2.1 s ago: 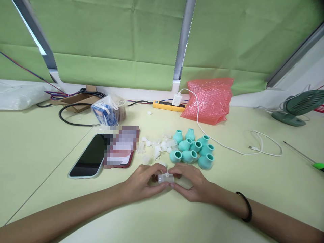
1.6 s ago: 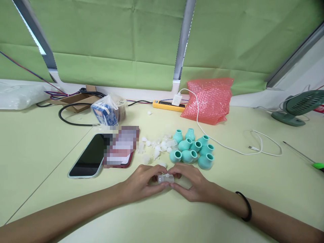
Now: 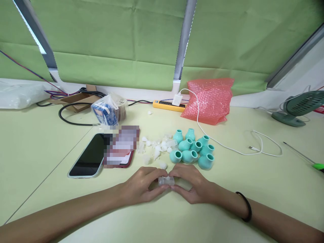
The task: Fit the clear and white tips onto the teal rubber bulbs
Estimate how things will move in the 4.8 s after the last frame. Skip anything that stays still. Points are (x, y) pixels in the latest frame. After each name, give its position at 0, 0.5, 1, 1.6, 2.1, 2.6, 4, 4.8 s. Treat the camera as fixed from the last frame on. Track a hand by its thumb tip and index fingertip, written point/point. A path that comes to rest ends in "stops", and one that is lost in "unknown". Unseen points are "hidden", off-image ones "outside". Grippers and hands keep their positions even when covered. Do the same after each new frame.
teal rubber bulb: (176, 157) (176, 157) (176, 157) (176, 157) (176, 157) (176, 157) (177, 178) (183, 184)
right hand: (173, 187)/(169, 180) (174, 191)/(169, 179) (172, 189)/(168, 181) (173, 187)/(168, 184) (175, 192)/(169, 171) (176, 167)/(176, 150) (178, 183)/(169, 167) (180, 184)/(173, 179)

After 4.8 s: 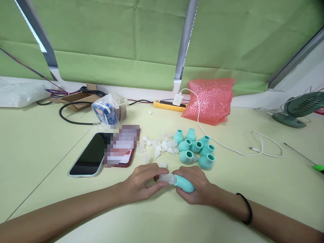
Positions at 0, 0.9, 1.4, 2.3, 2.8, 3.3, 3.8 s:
clear plastic connector tube: (168, 178) (169, 179) (171, 184) (171, 188) (172, 188) stops
left hand: (165, 185)/(170, 174) (165, 184)/(171, 177) (161, 190)/(170, 184) (163, 203)/(172, 193) (164, 204)/(172, 195) (164, 207)/(172, 196) (161, 211)/(173, 198)
right hand: (180, 184)/(173, 179) (180, 183)/(172, 180) (181, 190)/(176, 190) (183, 197)/(178, 191) (185, 198)/(184, 193) (185, 200)/(189, 194) (185, 201)/(187, 195)

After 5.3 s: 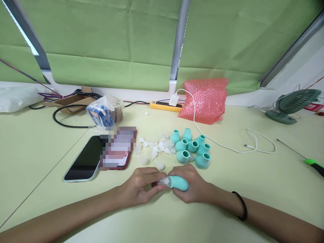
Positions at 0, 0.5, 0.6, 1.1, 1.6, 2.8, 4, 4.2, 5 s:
clear plastic connector tube: (165, 181) (165, 180) (165, 180) (171, 173) (170, 172) (166, 174) (168, 176) stops
teal rubber bulb: (179, 183) (179, 181) (179, 181) (184, 179) (184, 178) (181, 180) stops
white pointed tip: (160, 166) (160, 166) (160, 166) (159, 167) (158, 169) (156, 171) (159, 174) stops
left hand: (165, 187)/(170, 179) (164, 187)/(171, 177) (164, 187)/(171, 178) (156, 176)/(168, 165) (157, 171)/(162, 168) (158, 175)/(163, 169) (161, 179)/(164, 170) stops
right hand: (177, 186)/(171, 184) (175, 187)/(171, 185) (174, 188)/(170, 185) (176, 180)/(174, 176) (176, 180)/(175, 176) (176, 181)/(172, 179) (178, 183)/(175, 184) stops

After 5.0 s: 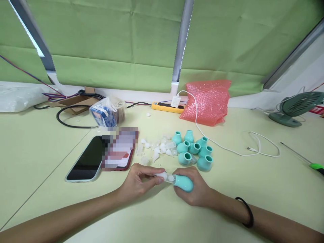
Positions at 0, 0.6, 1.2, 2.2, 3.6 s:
teal rubber bulb: (183, 183) (181, 183) (185, 183) (183, 183) (151, 127)
white pointed tip: (162, 176) (156, 175) (159, 175) (158, 178) (154, 117)
left hand: (163, 180)/(166, 172) (159, 177)/(161, 172) (159, 175)/(163, 173) (164, 191)/(167, 173) (155, 121)/(154, 119)
right hand: (178, 187)/(176, 188) (175, 185)/(171, 174) (175, 184)/(175, 175) (172, 190)/(172, 179) (172, 192)/(164, 181)

